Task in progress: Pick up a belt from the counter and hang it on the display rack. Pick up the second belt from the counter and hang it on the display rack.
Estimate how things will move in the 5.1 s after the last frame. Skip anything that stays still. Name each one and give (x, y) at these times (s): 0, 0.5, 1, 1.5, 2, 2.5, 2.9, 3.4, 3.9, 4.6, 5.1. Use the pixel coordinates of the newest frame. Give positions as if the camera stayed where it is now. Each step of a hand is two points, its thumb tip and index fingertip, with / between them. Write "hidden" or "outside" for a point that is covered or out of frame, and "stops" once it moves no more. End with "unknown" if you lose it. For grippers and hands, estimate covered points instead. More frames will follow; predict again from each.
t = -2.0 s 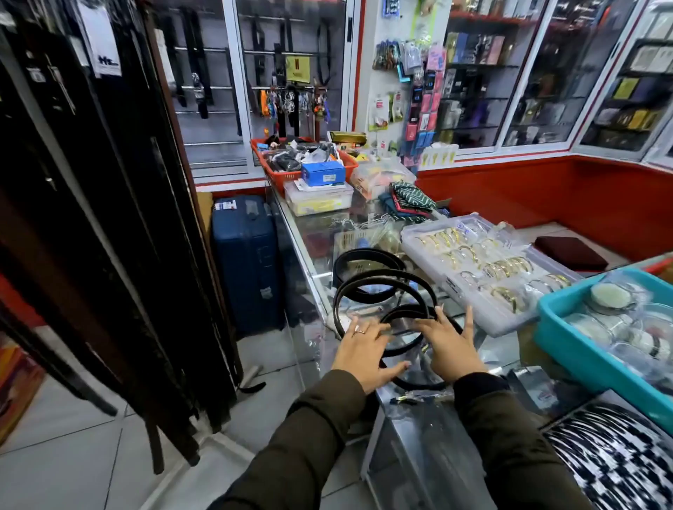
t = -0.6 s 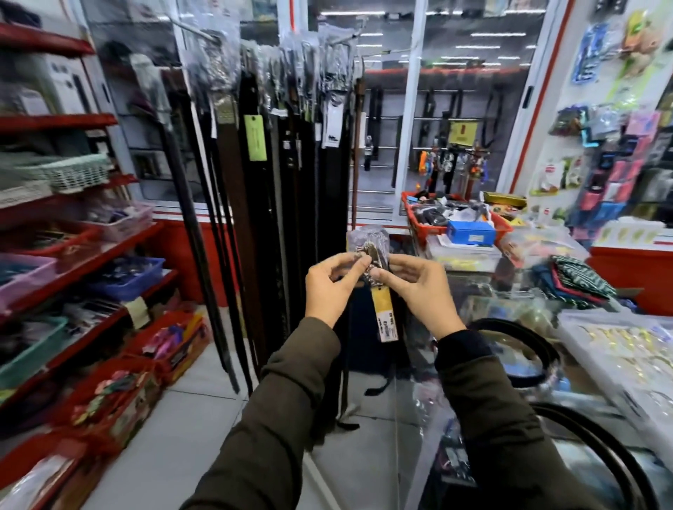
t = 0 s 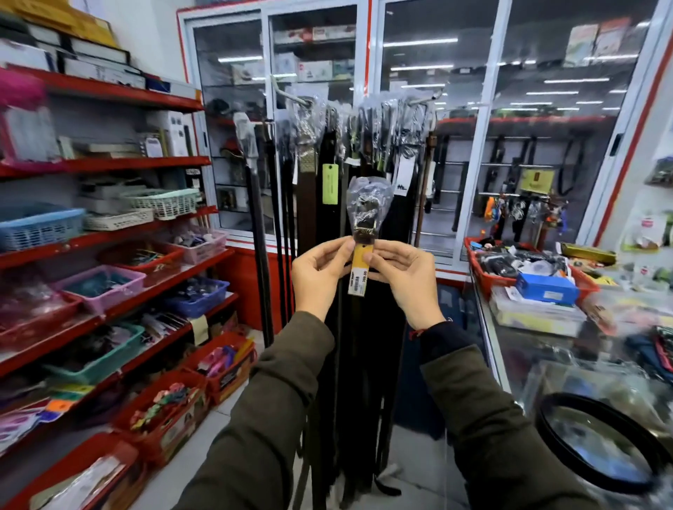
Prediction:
dark belt with yellow barcode tag: (357, 321) (304, 263) (283, 255) (291, 261) (291, 261) (291, 261) (291, 261) (291, 261) (291, 261) (291, 261) hidden
dark brown belt with yellow-white tag: outside outside outside outside outside outside outside outside (504, 468) (367, 371) (291, 278)
left hand: (351, 246)/(353, 241) (284, 156)/(284, 153) (271, 140)/(274, 139) (274, 179)/(276, 161) (397, 328)/(395, 296) outside/(554, 471) outside outside (479, 416)/(479, 406) (360, 314)/(359, 301) (280, 167)/(279, 160)
right hand: (368, 258)/(370, 246) (300, 153)/(303, 146) (287, 140)/(292, 138) (318, 177)/(322, 165) (418, 321)/(435, 289) outside/(623, 505) outside outside (496, 443)/(492, 425) (375, 321)/(373, 309) (294, 174)/(296, 165)

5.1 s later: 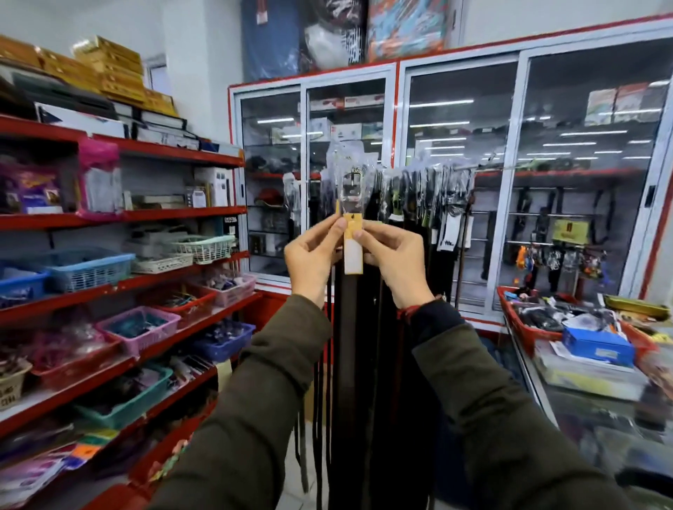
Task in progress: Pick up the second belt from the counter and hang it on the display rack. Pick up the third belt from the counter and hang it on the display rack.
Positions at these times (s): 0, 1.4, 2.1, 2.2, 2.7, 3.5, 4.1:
dark brown belt with yellow-white tag: (350, 331) (338, 268) stops
black belt with wrapped buckle: (644, 486) (644, 486) (644, 486) (644, 486) outside (633, 491) (536, 475)
left hand: (343, 227)/(340, 220) (406, 297)/(394, 263) (608, 482)/(598, 436) outside/(633, 465) outside (619, 495)/(607, 459) (527, 399)/(516, 395)
right hand: (357, 233)/(356, 225) (433, 296)/(440, 274) outside/(659, 465) outside outside outside (540, 418)/(543, 405)

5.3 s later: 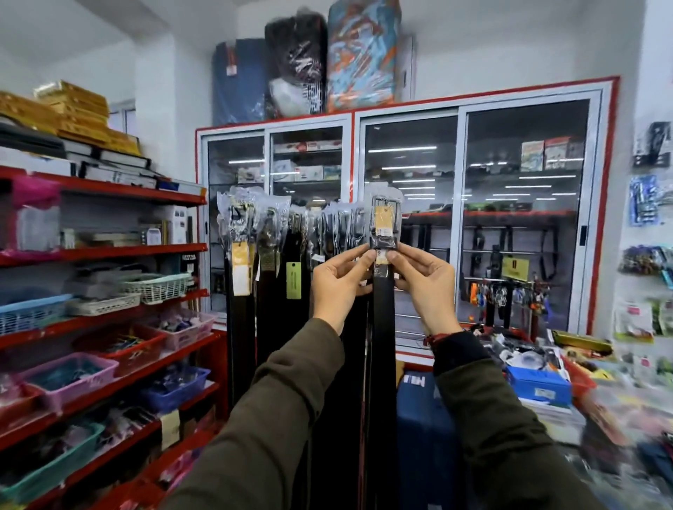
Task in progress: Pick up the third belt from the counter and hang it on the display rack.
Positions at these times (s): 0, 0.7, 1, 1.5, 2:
black belt with wrapped buckle: (383, 347) (380, 333) (370, 336) stops
left hand: (373, 254)/(371, 247) (370, 253)/(367, 249) (362, 249)/(351, 223) (359, 265)/(357, 230) (311, 271)/(306, 233)
right hand: (391, 255)/(394, 245) (384, 254)/(383, 255) (397, 254)/(408, 229) (375, 265)/(379, 230) (333, 271)/(350, 234)

